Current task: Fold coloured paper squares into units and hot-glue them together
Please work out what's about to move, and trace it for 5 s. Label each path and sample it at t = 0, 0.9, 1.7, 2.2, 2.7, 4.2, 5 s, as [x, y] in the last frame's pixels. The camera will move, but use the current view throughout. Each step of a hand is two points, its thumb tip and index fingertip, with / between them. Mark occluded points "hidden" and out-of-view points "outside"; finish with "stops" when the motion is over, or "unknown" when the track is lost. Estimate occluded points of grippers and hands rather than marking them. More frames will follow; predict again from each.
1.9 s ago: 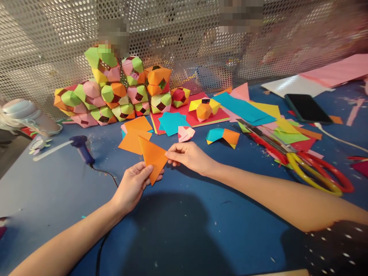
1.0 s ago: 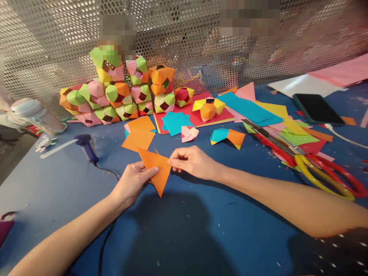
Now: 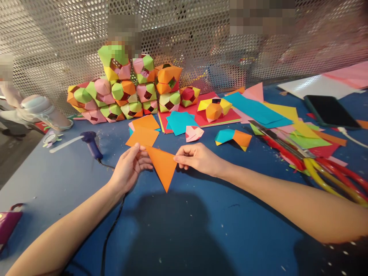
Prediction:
orange paper square: [164, 166] [166, 154] [165, 165] [168, 168] [168, 167] [168, 165] [176, 168]
left hand: [145, 147]/[150, 153] [171, 179]/[166, 172] [157, 162]/[159, 162] [162, 166]/[162, 163] [165, 175]/[161, 162] [175, 198]/[173, 193] [171, 176]/[168, 153]
right hand: [172, 159]/[179, 163] [176, 149]/[180, 154] [173, 159]/[180, 164] [175, 159]/[181, 164] [177, 159]/[181, 164] [177, 161]/[181, 165] [187, 164]/[190, 170]

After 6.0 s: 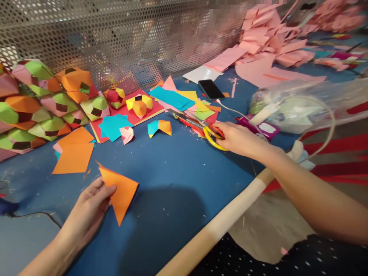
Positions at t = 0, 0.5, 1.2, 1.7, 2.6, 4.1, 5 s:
orange paper square: [121, 192] [134, 179] [126, 184] [127, 185] [129, 188] [137, 198] [139, 205]
red and yellow scissors: [207, 130] [194, 167] [182, 176] [173, 182] [171, 182] [164, 185] [164, 186]
left hand: [119, 184]/[120, 173] [128, 173]/[130, 170] [120, 176]/[121, 173] [121, 176]/[122, 174] [123, 178]/[125, 174] [130, 185]/[136, 180] [134, 188]/[139, 185]
right hand: [218, 138]/[213, 129] [189, 176]/[181, 159] unknown

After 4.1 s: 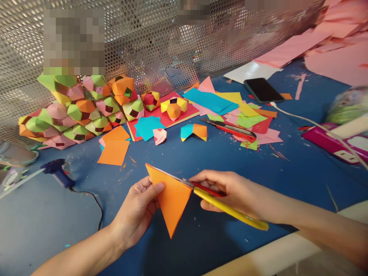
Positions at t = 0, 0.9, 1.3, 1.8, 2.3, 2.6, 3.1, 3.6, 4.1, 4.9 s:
orange paper square: [171, 197] [173, 204] [174, 208] [175, 206] [155, 175] [139, 160] [114, 150] [144, 167] [152, 156] [149, 163]
red and yellow scissors: [199, 190] [198, 191] [197, 190] [204, 178] [263, 121] [258, 129] [254, 132] stops
left hand: [165, 183]/[171, 179] [169, 186]/[173, 185] [170, 189]/[176, 186] [171, 189]/[177, 187] [155, 171]/[153, 164] [137, 159]/[135, 153] [112, 150]/[108, 145] [142, 165]/[139, 159] [109, 150]/[107, 148] [154, 172]/[149, 160]
right hand: [198, 205]/[188, 189] [195, 207]/[189, 190] [196, 204]/[187, 187] [203, 190]/[196, 173] [261, 127]/[268, 114] [254, 129]/[256, 125] [198, 184]/[192, 166] [153, 164]/[155, 162] [157, 152]/[163, 155] [151, 161]/[156, 168]

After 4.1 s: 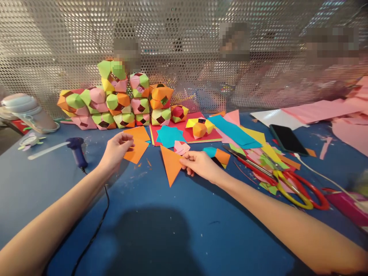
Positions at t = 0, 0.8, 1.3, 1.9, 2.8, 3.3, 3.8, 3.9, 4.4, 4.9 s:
orange paper square: [172, 163] [173, 168] [167, 171] [170, 171] [169, 171] [169, 174] [175, 176] [174, 179] [172, 175] [171, 176]
left hand: [136, 142]/[134, 140] [178, 179]/[172, 165] [169, 170]/[166, 164] [164, 169]/[160, 168] [163, 167]/[157, 164] [166, 172]/[164, 165] [160, 161]/[162, 164] [165, 165]/[167, 165] [168, 173]/[169, 164] [168, 172]/[167, 166]
right hand: [179, 160]/[183, 166] [177, 166]/[179, 175] [180, 166]/[184, 174] [178, 169]/[178, 164] [178, 173]/[174, 166] [177, 174]/[173, 167] [180, 173]/[175, 165] [181, 176]/[174, 168] [177, 168]/[176, 165] [178, 168]/[176, 164]

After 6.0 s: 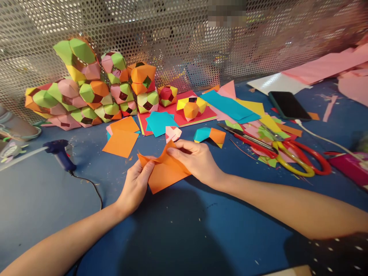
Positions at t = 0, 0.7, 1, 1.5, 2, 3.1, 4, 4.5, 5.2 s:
orange paper square: [165, 170] [166, 173] [167, 177] [168, 179] [170, 180] [164, 178] [166, 181] stops
left hand: [153, 162]/[159, 157] [159, 166]/[165, 167] [163, 169]/[167, 174] [166, 172]/[168, 175] [165, 175]/[168, 178] [162, 173]/[165, 175] [156, 177]/[168, 173] [157, 180]/[168, 175] [160, 177]/[166, 175]
right hand: [169, 150]/[167, 154] [163, 156]/[169, 158] [163, 162]/[168, 163] [164, 166]/[167, 167] [164, 169]/[168, 166] [165, 169]/[165, 170] [170, 173]/[164, 178] [174, 178]/[164, 183] [169, 174]/[167, 175]

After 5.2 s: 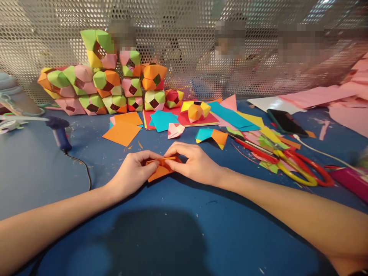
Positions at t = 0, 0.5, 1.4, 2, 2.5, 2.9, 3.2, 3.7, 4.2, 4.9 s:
orange paper square: [162, 169] [164, 170] [161, 164] [165, 163] [164, 170] [165, 173] [167, 168] [165, 178] [163, 175] [163, 167]
left hand: [158, 162]/[165, 162] [161, 160]/[168, 160] [162, 156]/[163, 157] [164, 161]/[164, 160] [164, 164]/[166, 163] [164, 161]/[168, 163] [165, 164]/[164, 169] [164, 169]/[163, 171] [163, 161]/[165, 169] [158, 159]/[153, 163]
right hand: [168, 160]/[166, 161] [167, 159]/[168, 162] [168, 153]/[168, 156] [170, 151]/[167, 158] [169, 157]/[167, 162] [169, 157]/[168, 164] [170, 156]/[169, 163] [170, 162]/[168, 169] [170, 155]/[167, 161] [168, 157]/[168, 153]

